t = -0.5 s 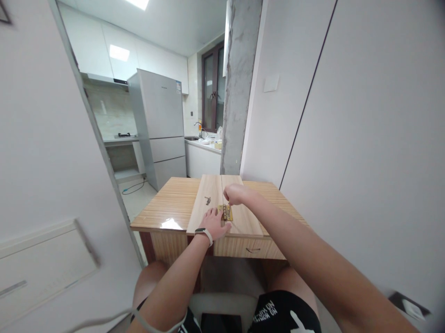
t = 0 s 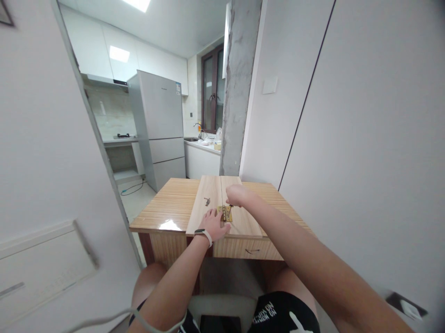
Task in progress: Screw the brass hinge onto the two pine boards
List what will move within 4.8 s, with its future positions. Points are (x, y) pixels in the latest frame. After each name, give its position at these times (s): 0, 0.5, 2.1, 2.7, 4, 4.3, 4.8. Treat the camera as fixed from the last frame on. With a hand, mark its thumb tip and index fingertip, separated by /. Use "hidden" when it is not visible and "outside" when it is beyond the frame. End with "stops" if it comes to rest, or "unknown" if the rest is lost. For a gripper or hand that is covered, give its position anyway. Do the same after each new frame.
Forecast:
left hand: (229, 224)/(224, 213) (230, 224)/(224, 213) (229, 224)/(223, 213) (229, 224)/(224, 213) (230, 225)/(224, 214) (228, 223)/(225, 211) (229, 216)/(232, 218)
right hand: (228, 204)/(231, 199) (221, 202)/(230, 198) (224, 202)/(230, 197) (223, 202)/(230, 197) (228, 207)/(231, 200) (236, 208)/(232, 201) (237, 200)/(235, 201)

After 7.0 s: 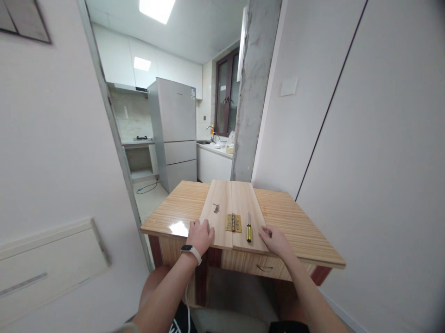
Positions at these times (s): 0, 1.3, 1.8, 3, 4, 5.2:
brass hinge: (234, 223) (188, 216) (181, 215) stops
yellow and black screwdriver: (249, 230) (199, 222) (192, 221) stops
pine board: (216, 211) (177, 206) (172, 204) stops
left hand: (212, 228)/(208, 228) (164, 220)/(163, 216) (159, 217)/(157, 216) (238, 227)/(237, 226) (233, 223)/(235, 222) (223, 214)/(226, 215)

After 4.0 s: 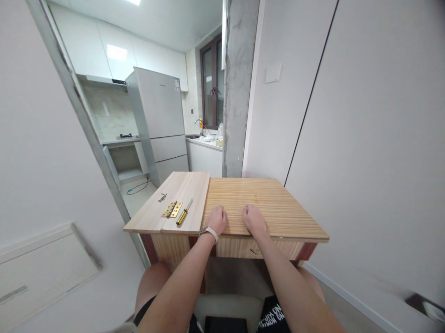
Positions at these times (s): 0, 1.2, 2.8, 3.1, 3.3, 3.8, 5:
brass hinge: (172, 210) (172, 210) (172, 210) (172, 210) (172, 210) (175, 209) (222, 212)
yellow and black screwdriver: (184, 215) (184, 215) (184, 215) (184, 215) (184, 215) (188, 213) (237, 202)
pine board: (161, 199) (161, 199) (161, 199) (161, 199) (164, 198) (165, 198) (205, 201)
pine board: (190, 200) (190, 200) (190, 200) (190, 200) (191, 199) (193, 200) (234, 201)
left hand: (225, 212)/(227, 212) (214, 205)/(218, 205) (197, 191)/(198, 191) unknown
right hand: (247, 209)/(245, 211) (260, 204)/(257, 209) (224, 205)/(223, 203) (198, 216)/(200, 213) (193, 221)/(196, 216) (197, 221)/(201, 215) (251, 225)/(251, 218)

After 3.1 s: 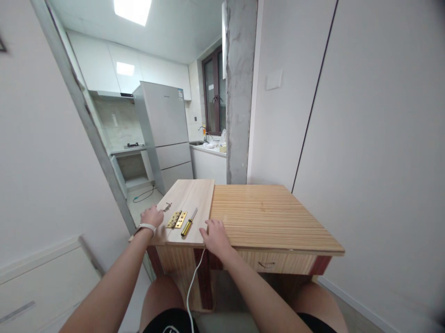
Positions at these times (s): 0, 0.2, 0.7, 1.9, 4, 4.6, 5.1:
brass hinge: (177, 219) (177, 219) (179, 219) (227, 223) (235, 220) (234, 210) (236, 192)
yellow and black screwdriver: (188, 225) (188, 225) (192, 225) (256, 228) stops
pine board: (167, 208) (168, 208) (169, 208) (208, 212) stops
pine board: (195, 210) (195, 209) (197, 210) (239, 212) (247, 218) stops
right hand: (202, 228)/(205, 224) (197, 233)/(201, 227) (202, 232)/(205, 226) (258, 237)/(257, 228) unknown

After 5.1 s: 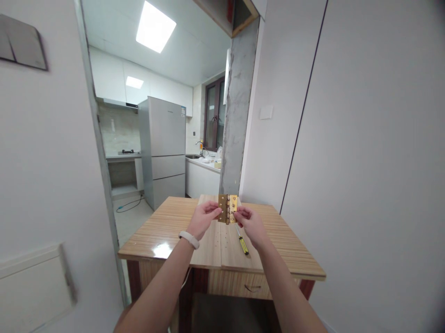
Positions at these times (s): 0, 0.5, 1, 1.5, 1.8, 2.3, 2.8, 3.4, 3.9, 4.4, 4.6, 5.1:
brass hinge: (228, 209) (231, 208) (231, 202) (232, 208) (229, 206) (230, 210) (231, 217) (234, 216) (232, 216) (229, 214) (228, 216) (226, 218)
left hand: (223, 210)/(221, 207) (228, 207)/(226, 205) (227, 205)/(227, 204) (227, 208)/(226, 205) (226, 207)/(223, 206) (224, 210)/(223, 209) (220, 220)/(228, 218) (224, 222)/(230, 218) (220, 219)/(227, 215) (224, 213)/(222, 213) (223, 216)/(221, 216) (224, 220)/(223, 222)
right hand: (232, 213)/(234, 213) (237, 212)/(235, 210) (235, 208)/(234, 210) (238, 212)/(236, 210) (234, 209)/(236, 211) (237, 214)/(238, 213) (242, 219)/(235, 215) (237, 220)/(238, 209) (244, 221)/(239, 212) (234, 217)/(233, 218) (234, 219)/(231, 221) (229, 221)/(228, 225)

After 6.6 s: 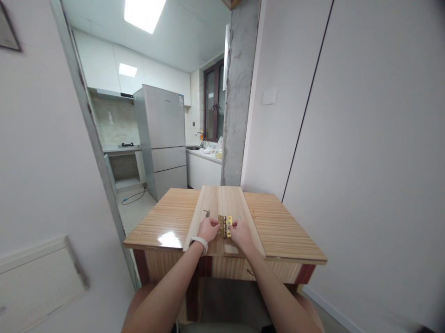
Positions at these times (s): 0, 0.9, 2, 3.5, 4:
brass hinge: (225, 227) (224, 207) (224, 223) stops
left hand: (225, 226)/(220, 225) (220, 208)/(219, 208) (219, 222)/(218, 222) (219, 235)/(219, 221) (219, 235)/(219, 221)
right hand: (231, 225)/(230, 228) (231, 210)/(232, 213) (229, 222)/(229, 225) (224, 235)/(220, 231) (224, 235)/(221, 231)

